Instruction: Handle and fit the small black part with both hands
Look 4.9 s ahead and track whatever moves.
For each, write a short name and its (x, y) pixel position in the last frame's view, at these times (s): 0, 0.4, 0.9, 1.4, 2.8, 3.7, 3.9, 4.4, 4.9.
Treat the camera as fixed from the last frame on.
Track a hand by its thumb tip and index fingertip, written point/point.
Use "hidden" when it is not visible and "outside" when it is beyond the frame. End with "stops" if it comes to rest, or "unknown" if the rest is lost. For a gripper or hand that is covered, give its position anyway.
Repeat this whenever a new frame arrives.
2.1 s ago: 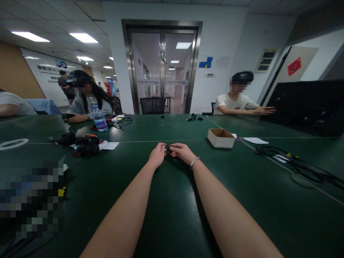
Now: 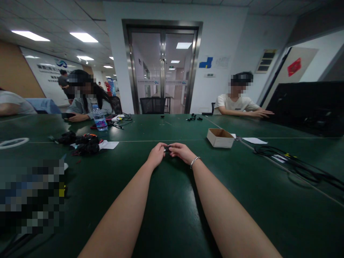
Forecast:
right hand: (168, 149)/(168, 147) (169, 149)/(168, 146) (169, 149)/(168, 146) (169, 149)/(168, 146) (169, 149)/(169, 146) (169, 148)/(169, 146) (169, 149)/(169, 146) (165, 155)/(166, 151) (163, 155)/(165, 153)

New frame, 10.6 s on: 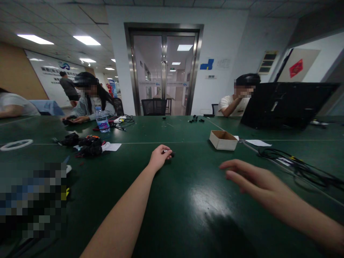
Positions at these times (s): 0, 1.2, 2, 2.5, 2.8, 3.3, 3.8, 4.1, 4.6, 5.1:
right hand: (229, 176)/(223, 168) (172, 145)/(173, 146) stops

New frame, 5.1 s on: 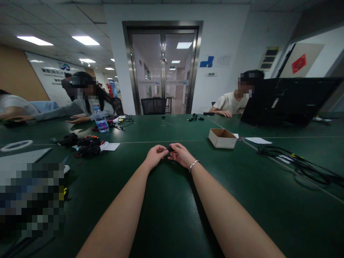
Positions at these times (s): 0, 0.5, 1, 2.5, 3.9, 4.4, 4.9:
left hand: (170, 150)/(166, 151) (169, 149)/(166, 147) (169, 149)/(166, 147) (165, 147)/(168, 148) (166, 146)/(168, 147) stops

